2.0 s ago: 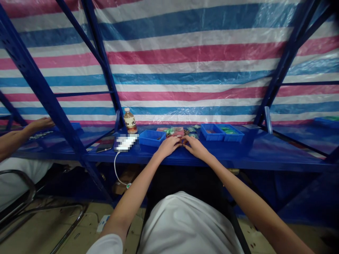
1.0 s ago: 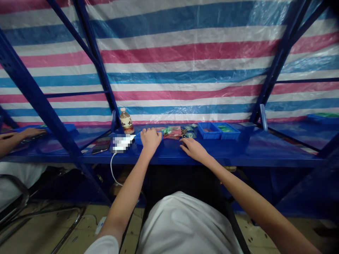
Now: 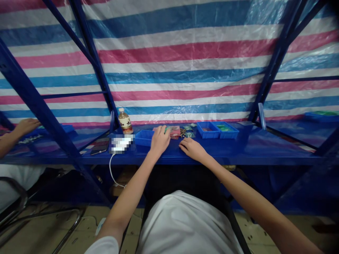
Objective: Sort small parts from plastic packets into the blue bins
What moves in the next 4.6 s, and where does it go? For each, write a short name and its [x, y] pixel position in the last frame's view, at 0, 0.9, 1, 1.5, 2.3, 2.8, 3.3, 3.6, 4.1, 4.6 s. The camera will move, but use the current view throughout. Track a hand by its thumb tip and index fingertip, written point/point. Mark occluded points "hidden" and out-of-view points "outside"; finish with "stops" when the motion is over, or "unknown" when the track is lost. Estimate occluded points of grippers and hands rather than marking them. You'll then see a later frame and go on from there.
pink plastic packets: [175, 131] [175, 131] [175, 131] [175, 131] [179, 132] [182, 131] [176, 133] [177, 134] [181, 139] [179, 137]
left hand: [169, 135]/[171, 131] [175, 140]/[174, 136] [175, 140]/[173, 137] [174, 137]/[175, 130] [175, 140]/[179, 135] [177, 140]/[182, 134] [176, 139]/[176, 132] [174, 138]/[179, 134] [176, 140]/[182, 137] [177, 140]/[179, 136]
right hand: [180, 146]/[180, 146] [180, 145]/[180, 146] [180, 146]/[180, 147] [180, 146]/[180, 147] [180, 146]/[180, 147] [181, 143]/[180, 133] [181, 144]/[179, 133] [181, 144]/[178, 135] [186, 141]/[181, 137] [185, 140]/[180, 137]

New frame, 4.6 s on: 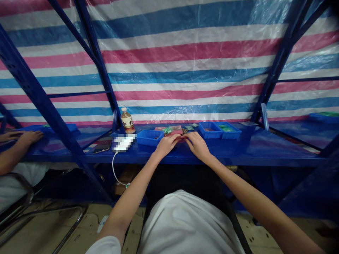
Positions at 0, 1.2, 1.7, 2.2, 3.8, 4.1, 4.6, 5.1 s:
pink plastic packets: [181, 137] [205, 119] [219, 120] [227, 116] [209, 129] stops
bunch of small green packets: [191, 135] [191, 135] [191, 135] [191, 135] [191, 135] [191, 135] [193, 137] [190, 142]
left hand: [179, 140]/[181, 136] [180, 139]/[178, 131] [180, 139]/[179, 133] [180, 139]/[179, 133] [180, 141]/[180, 136] [180, 141]/[181, 139] [180, 142]/[179, 143] [186, 144]/[185, 136]
right hand: [187, 140]/[182, 137] [206, 123]/[207, 121] [222, 123]/[223, 123] [228, 120]/[229, 118] [207, 125]/[206, 121] [191, 133]/[189, 131] [194, 139]/[195, 138] [193, 142]/[192, 142]

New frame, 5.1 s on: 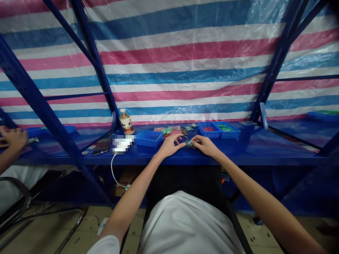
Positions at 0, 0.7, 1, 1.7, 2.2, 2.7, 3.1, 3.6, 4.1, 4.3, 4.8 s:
bunch of small green packets: [190, 143] [187, 144] [185, 145] [186, 144] [186, 143] [185, 145] [186, 145] [186, 145] [206, 129] [220, 129] [219, 129]
left hand: [185, 144]/[184, 136] [186, 148]/[184, 145] [185, 147]/[183, 145] [181, 146]/[186, 143] [185, 145]/[184, 147] stops
right hand: [192, 143]/[192, 143] [188, 146]/[187, 145] [189, 147]/[186, 144] [190, 144]/[186, 136] [190, 145]/[188, 143] [190, 147]/[189, 149] [189, 146]/[187, 144] [189, 146]/[187, 144] [209, 130]/[209, 129] [220, 130]/[219, 128] [221, 131]/[220, 129]

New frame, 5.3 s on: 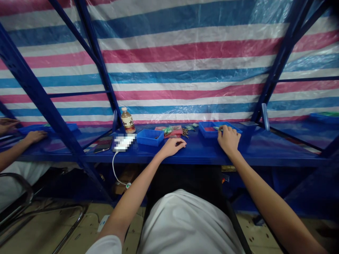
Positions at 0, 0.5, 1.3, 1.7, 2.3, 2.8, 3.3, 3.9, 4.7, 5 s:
right hand: [220, 131]/[221, 129] [221, 131]/[221, 129] [220, 130]/[224, 130] [220, 129]/[224, 129] [222, 129]/[226, 128] [218, 125]/[223, 132] [188, 139]/[185, 134] [194, 143]/[189, 143] [189, 146]/[186, 139] [189, 144]/[187, 146]

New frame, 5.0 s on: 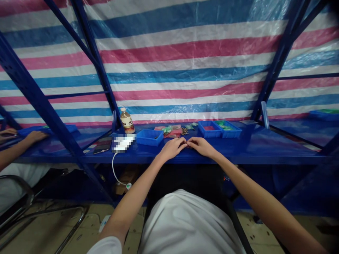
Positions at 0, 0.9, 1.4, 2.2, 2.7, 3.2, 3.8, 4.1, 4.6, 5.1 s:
left hand: [187, 145]/[186, 144] [186, 146]/[188, 144] [162, 135]/[160, 134] [175, 142]/[177, 140] [180, 139]/[180, 140] [155, 134]/[155, 138] [167, 139]/[168, 134] [162, 145]/[165, 142] [160, 147]/[159, 147] [173, 149]/[175, 146]

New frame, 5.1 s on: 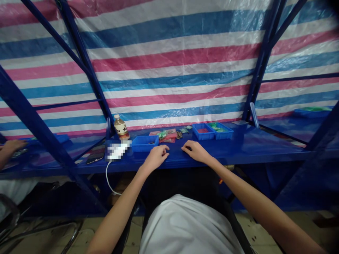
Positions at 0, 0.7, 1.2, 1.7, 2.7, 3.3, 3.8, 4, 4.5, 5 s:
left hand: [168, 154]/[170, 151] [179, 150]/[180, 146] [183, 152]/[183, 148] [182, 151]/[182, 149] [156, 139]/[156, 141] [183, 153]/[180, 152] [186, 154]/[181, 154] [184, 152]/[181, 152] [181, 147]/[182, 150] [182, 148]/[182, 152]

